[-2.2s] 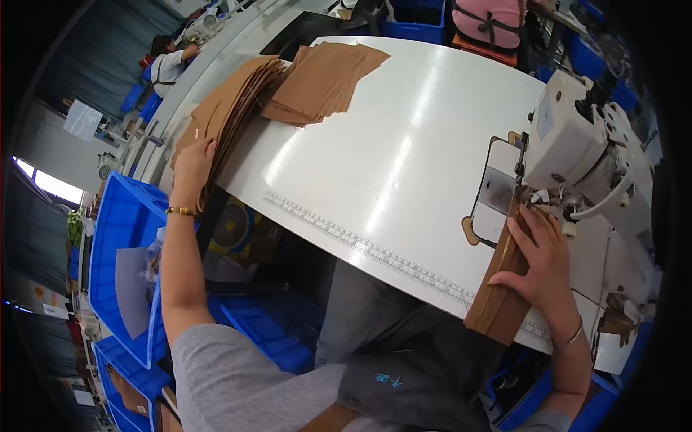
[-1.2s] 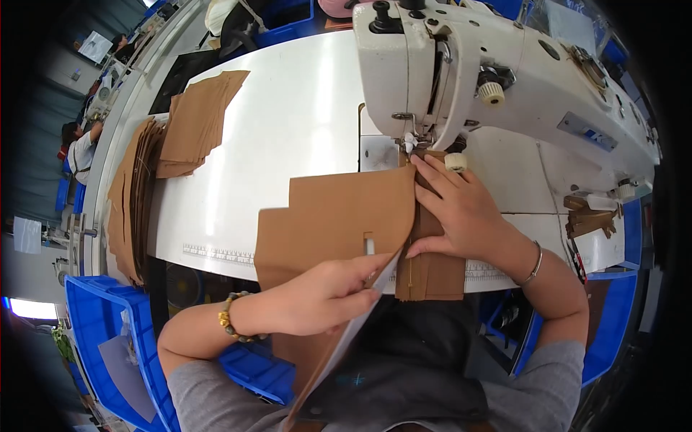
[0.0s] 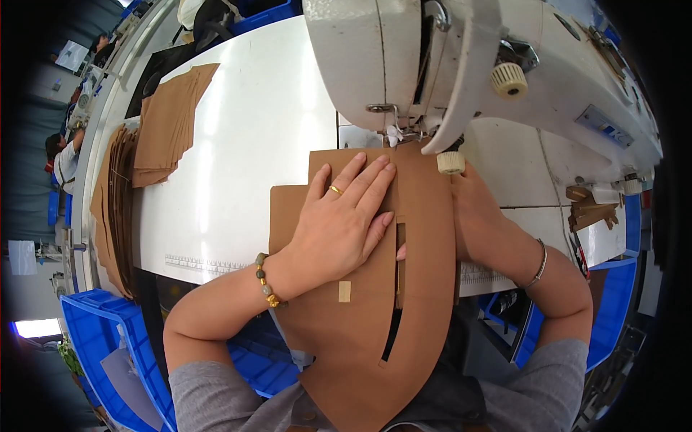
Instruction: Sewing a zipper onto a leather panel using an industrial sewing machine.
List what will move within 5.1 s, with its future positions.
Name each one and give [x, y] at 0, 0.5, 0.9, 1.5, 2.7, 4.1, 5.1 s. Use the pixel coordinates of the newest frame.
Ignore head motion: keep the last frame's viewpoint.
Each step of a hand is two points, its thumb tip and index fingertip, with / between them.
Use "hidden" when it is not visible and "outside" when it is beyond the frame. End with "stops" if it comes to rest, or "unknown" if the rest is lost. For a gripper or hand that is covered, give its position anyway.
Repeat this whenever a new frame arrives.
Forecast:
brown leather panel with slot: [373, 275] [368, 244] [367, 233] stops
brown strip with gold zipper: [400, 246] [398, 223] [400, 217] [401, 219] [401, 220] stops
left hand: [382, 217]/[387, 166] [373, 162]/[370, 129] [373, 168]/[371, 140] [377, 203]/[385, 163] [371, 198]/[390, 161] [386, 200]/[391, 162] [386, 200]/[389, 162]
right hand: [408, 235]/[403, 189] [409, 240]/[396, 180] [414, 235]/[395, 178] [416, 230]/[397, 181] [418, 228]/[400, 183] [407, 215]/[406, 158] [405, 210]/[411, 165]

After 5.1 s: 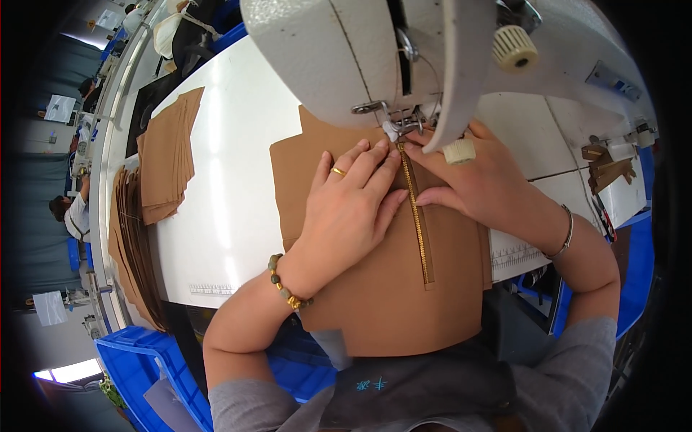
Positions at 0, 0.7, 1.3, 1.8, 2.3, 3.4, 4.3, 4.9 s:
brown leather panel with slot: [381, 232] [384, 230] [384, 229] [383, 233] [381, 232] [379, 220] [377, 210] [373, 208]
brown strip with gold zipper: [418, 218] [419, 215] [419, 212] [421, 220] [419, 214] [419, 206] [414, 197] [412, 197]
left hand: [398, 195]/[394, 155] [401, 195]/[393, 152] [398, 200]/[395, 156] [402, 209]/[407, 170] [410, 221]/[397, 164] [407, 206]/[395, 150] [400, 225]/[379, 160] [366, 273]/[380, 249]
right hand: [419, 201]/[418, 154] [451, 123]/[462, 113] [434, 163]/[430, 136] [418, 198]/[409, 158] [421, 209]/[415, 162] [416, 195]/[405, 143] [422, 174]/[421, 139] [443, 280]/[446, 269]

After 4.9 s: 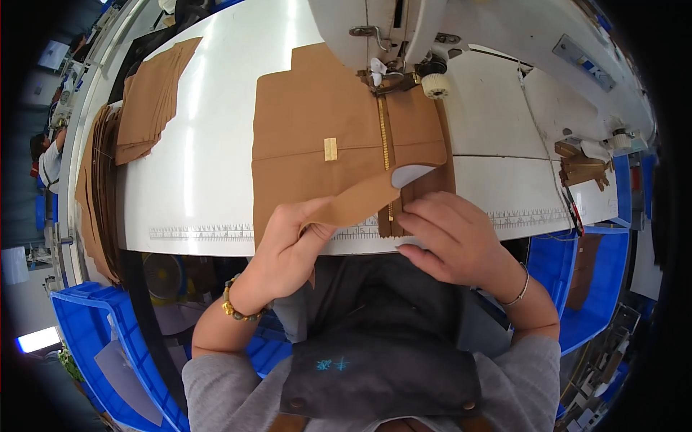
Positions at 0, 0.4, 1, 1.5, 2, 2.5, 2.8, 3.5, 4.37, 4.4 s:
brown leather panel with slot: [348, 153] [347, 156] [351, 163] [351, 163] [352, 163] [351, 162] [350, 164] [355, 132] [348, 125] [347, 125]
brown strip with gold zipper: [387, 151] [387, 151] [391, 153] [389, 153] [388, 155] [389, 155] [389, 157] [383, 118] [381, 112] [381, 112]
left hand: [335, 216]/[350, 198] [334, 232]/[356, 205] [367, 271]/[390, 230] [365, 274]/[393, 229] [398, 292]/[389, 236] [382, 230]/[379, 153] [384, 235]/[377, 156] [381, 178]/[369, 105] [375, 194]/[370, 142] [376, 196]/[371, 144]
right hand: [410, 239]/[414, 225] [408, 249]/[400, 237] [424, 273]/[402, 250] [428, 276]/[405, 255] [425, 240]/[423, 217] [407, 250]/[403, 227] [410, 238]/[401, 165] [398, 189]/[389, 126] [399, 194]/[396, 149] [399, 194]/[396, 150]

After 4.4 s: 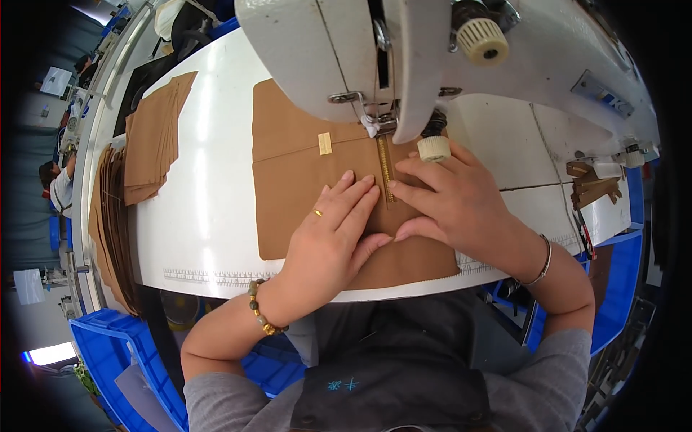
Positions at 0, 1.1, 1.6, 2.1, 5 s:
brown leather panel with slot: [348, 167] [338, 137] [330, 126] [327, 124] [324, 112]
left hand: [381, 239]/[374, 187] [380, 201]/[375, 154] [382, 202]/[377, 151] [383, 201]/[377, 149] [392, 192]/[379, 142]
right hand: [404, 235]/[400, 191] [398, 207]/[396, 161] [400, 204]/[398, 161] [414, 175]/[405, 155] unknown

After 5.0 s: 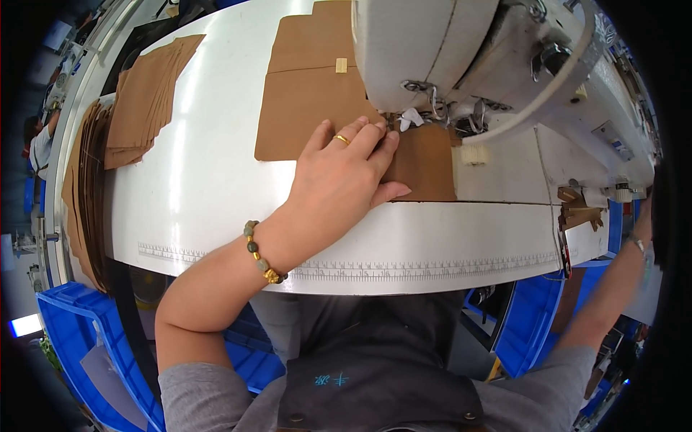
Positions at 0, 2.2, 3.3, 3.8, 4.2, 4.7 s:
brown leather panel with slot: [341, 97] [455, 154] [427, 158] [424, 148] [406, 134] [405, 141]
brown strip with gold zipper: hidden [463, 138] [434, 157] [437, 158] [399, 166] [403, 159]
left hand: [396, 189]/[391, 137] [402, 163]/[419, 136] [358, 172]/[391, 151] [352, 199]/[377, 175] [350, 159]/[355, 126] [372, 119]/[380, 83]

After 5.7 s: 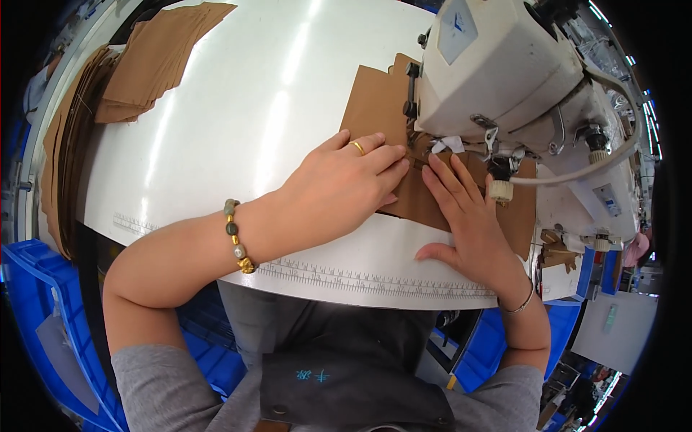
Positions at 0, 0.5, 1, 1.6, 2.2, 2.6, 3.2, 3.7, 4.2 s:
brown leather panel with slot: [427, 167] [427, 164] [431, 164] [434, 156] [433, 152] [436, 160] [456, 175] stops
brown strip with gold zipper: [424, 165] [438, 168] [453, 170] [456, 171] [453, 169] [459, 171] [488, 177] stops
left hand: [383, 200]/[399, 164] [389, 196]/[400, 160] [398, 190]/[407, 153] [394, 188]/[406, 156] [392, 183]/[405, 152] [398, 194]/[405, 157] [382, 191]/[395, 162] stops

